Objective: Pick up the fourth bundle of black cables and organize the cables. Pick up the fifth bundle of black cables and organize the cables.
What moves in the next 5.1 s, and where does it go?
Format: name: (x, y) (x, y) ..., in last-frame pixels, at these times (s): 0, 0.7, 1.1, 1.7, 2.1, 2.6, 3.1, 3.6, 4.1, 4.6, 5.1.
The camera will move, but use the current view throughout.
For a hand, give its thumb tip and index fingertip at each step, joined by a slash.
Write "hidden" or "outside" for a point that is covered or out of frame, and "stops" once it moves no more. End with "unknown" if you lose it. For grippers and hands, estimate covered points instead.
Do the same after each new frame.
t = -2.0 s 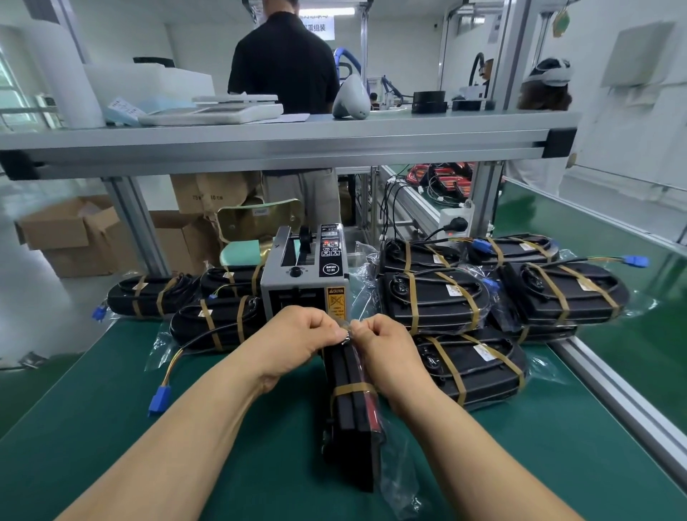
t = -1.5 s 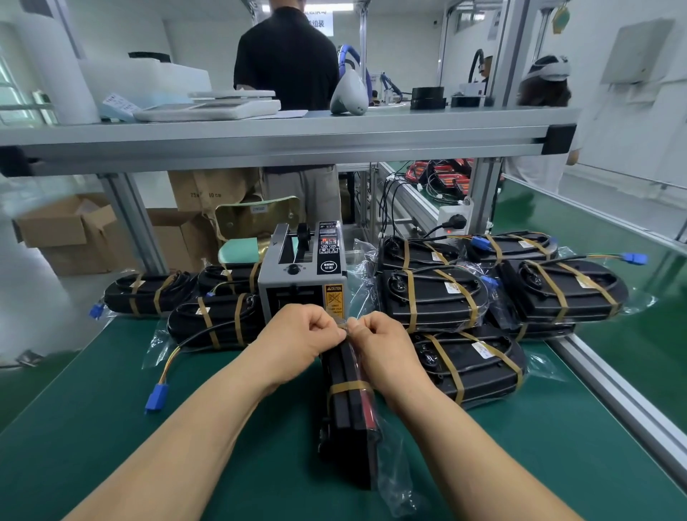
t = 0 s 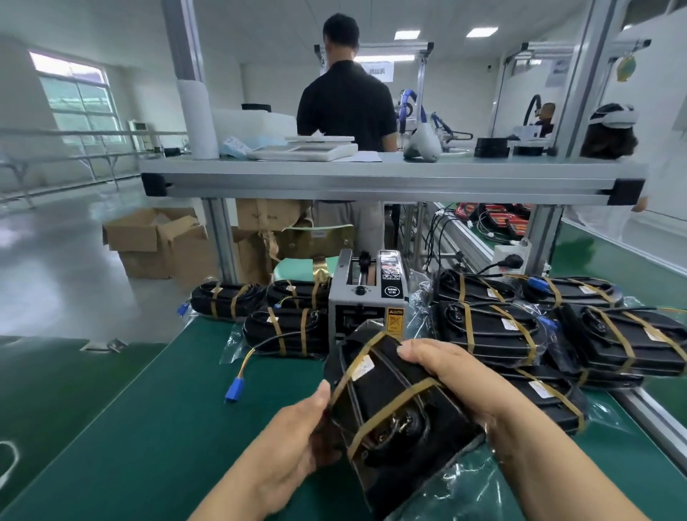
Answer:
black cable bundle in plastic wrap with tan bands: (397, 419) (173, 331) (189, 322) (194, 324) (195, 327) (198, 321) (216, 324) stops
black cable bundle in plastic wrap with tan bands and blue connector: (489, 333) (489, 333) (489, 333) (489, 333) (489, 333) (489, 333) (489, 333) (489, 333) (467, 332) (450, 350) (413, 438)
left hand: (331, 386)/(357, 405) (143, 325)/(150, 337) (167, 317)/(152, 330) (168, 323)/(153, 331) (169, 331)/(156, 340) (194, 328)/(174, 332) (232, 338)/(220, 330) (459, 314)/(433, 305) (462, 322)/(421, 319) (439, 360)/(445, 369) (411, 468)/(418, 493)
right hand: (394, 352)/(387, 366) (192, 353)/(211, 332) (208, 341)/(238, 315) (194, 372)/(219, 330) (194, 370)/(218, 328) (193, 360)/(223, 324) (237, 348)/(259, 316) (525, 340)/(530, 317) (510, 345)/(550, 332) (530, 346)/(606, 304) (420, 433)/(439, 363)

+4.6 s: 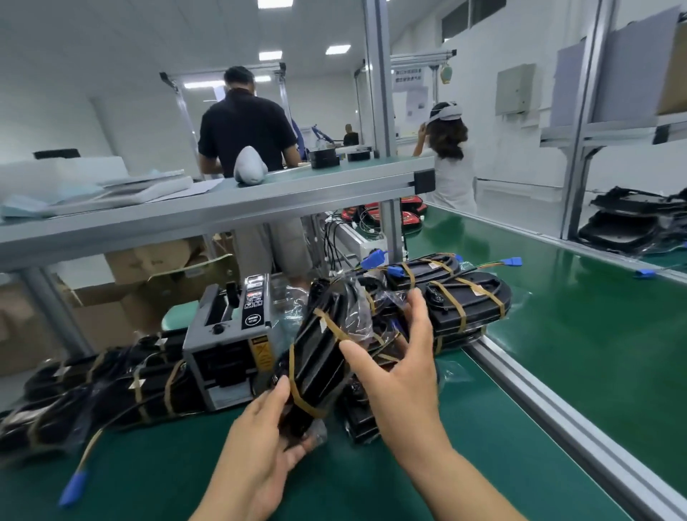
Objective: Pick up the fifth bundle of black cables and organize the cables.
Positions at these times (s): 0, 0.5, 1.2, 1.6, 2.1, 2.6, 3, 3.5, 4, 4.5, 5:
black cable bundle in plastic wrap with tan bands and blue connector: (320, 360) (291, 467) (266, 476) (249, 488) (285, 486) (285, 495) (292, 496) (294, 493) stops
left hand: (292, 380)/(306, 385) (264, 510)/outside (212, 429)/(225, 423) (225, 423)/(213, 445) (215, 440)/(241, 417) (245, 401)/(252, 412) (248, 416)/(266, 406) (258, 403)/(268, 411) (252, 399)/(278, 389) (266, 391)/(262, 402) (264, 397)/(278, 400)
right hand: (339, 347)/(405, 286) (255, 473)/(275, 388) outside/(244, 417) outside/(231, 424) outside/(241, 428) (263, 520)/(243, 426) (272, 516)/(254, 420) (278, 508)/(256, 419) (278, 504)/(260, 412) (279, 505)/(259, 414) (277, 497)/(259, 409)

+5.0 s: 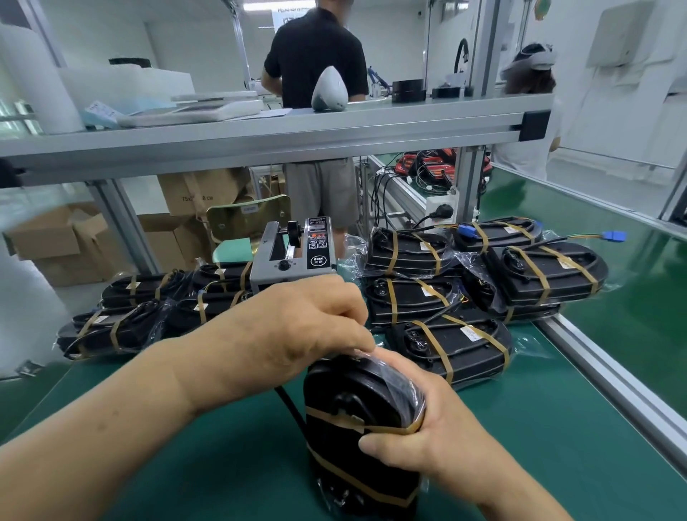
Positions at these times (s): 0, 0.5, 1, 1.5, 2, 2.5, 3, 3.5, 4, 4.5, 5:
black cable bundle in plastic wrap with tan bands and blue connector: (363, 434) (362, 439) (341, 448) (363, 438) (357, 443) (356, 440) (381, 414) (387, 381) (385, 382) (372, 384) (371, 385)
left hand: (356, 339)/(368, 344) (368, 357)/(372, 359) (378, 303)/(368, 312) (367, 381)/(365, 359) (368, 371)/(355, 364) (364, 344)/(379, 354) (282, 245)/(296, 252) (283, 307)/(288, 311) (286, 299)/(284, 299) (363, 329)/(342, 336) (353, 328)/(345, 341)
right hand: (357, 437)/(342, 350) (356, 438)/(340, 355) (344, 472)/(317, 377) (357, 448)/(342, 357) (351, 456)/(342, 359) (349, 443)/(328, 382) (366, 440)/(365, 344) (353, 414)/(378, 325) (353, 412)/(376, 326) (351, 423)/(364, 335) (350, 424)/(361, 336)

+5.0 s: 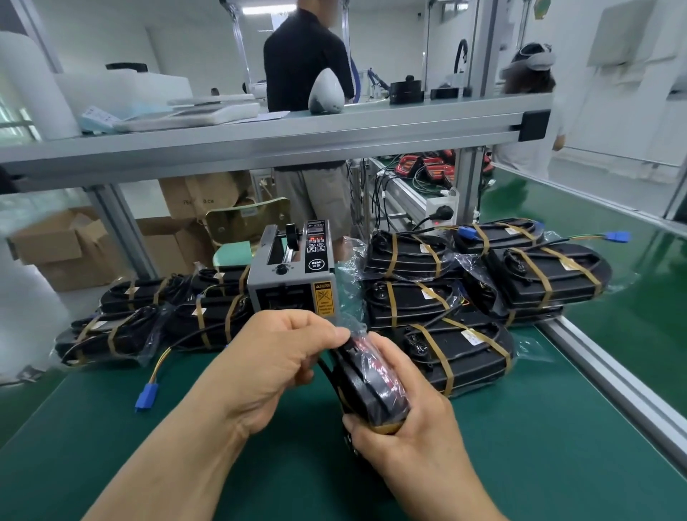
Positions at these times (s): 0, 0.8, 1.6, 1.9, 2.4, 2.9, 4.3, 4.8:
black cable bundle in plastic wrap with tan bands and blue connector: (368, 392) (367, 394) (366, 392) (366, 393) (366, 392) (367, 393) (362, 405) (359, 403)
left hand: (350, 334)/(341, 348) (359, 339)/(343, 351) (354, 342)/(343, 353) (351, 338)/(338, 352) (353, 338)/(341, 352) (354, 341)/(340, 351) (375, 452)/(332, 363) unknown

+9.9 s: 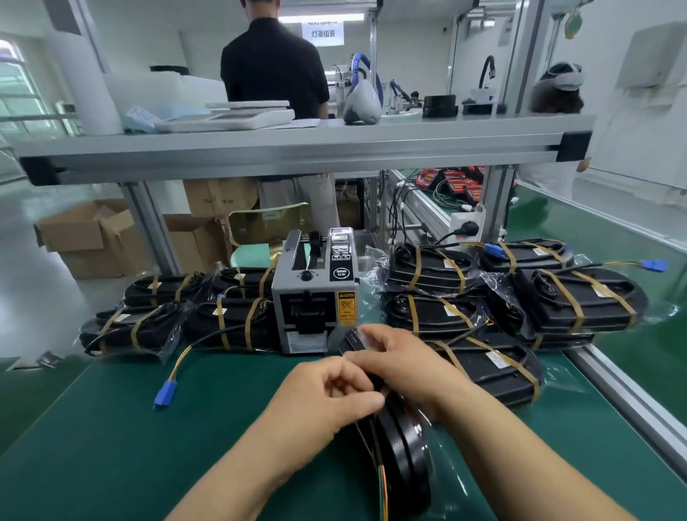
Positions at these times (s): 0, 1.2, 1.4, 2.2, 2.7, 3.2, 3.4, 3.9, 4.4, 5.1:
black cable bundle in plastic wrap with tan bands and blue connector: (392, 430) (384, 427) (383, 426) (382, 425) (382, 425) (383, 424) (380, 424) (385, 422) (408, 436) (405, 394)
left hand: (388, 399)/(373, 389) (354, 330)/(345, 338) (356, 330)/(349, 338) (354, 332)/(349, 339) (357, 333)/(351, 338) (361, 342)/(356, 339) (352, 333)/(350, 336) (358, 353)/(387, 349) (411, 418)/(439, 399) (303, 315)/(310, 319)
right hand: (343, 357)/(355, 359) (344, 355)/(359, 352) (343, 354)/(360, 351) (345, 353)/(360, 352) (345, 354)/(360, 350) (341, 359)/(358, 352) (332, 365)/(356, 353) (376, 390)/(377, 338) (446, 346)/(408, 338) (435, 347)/(414, 310)

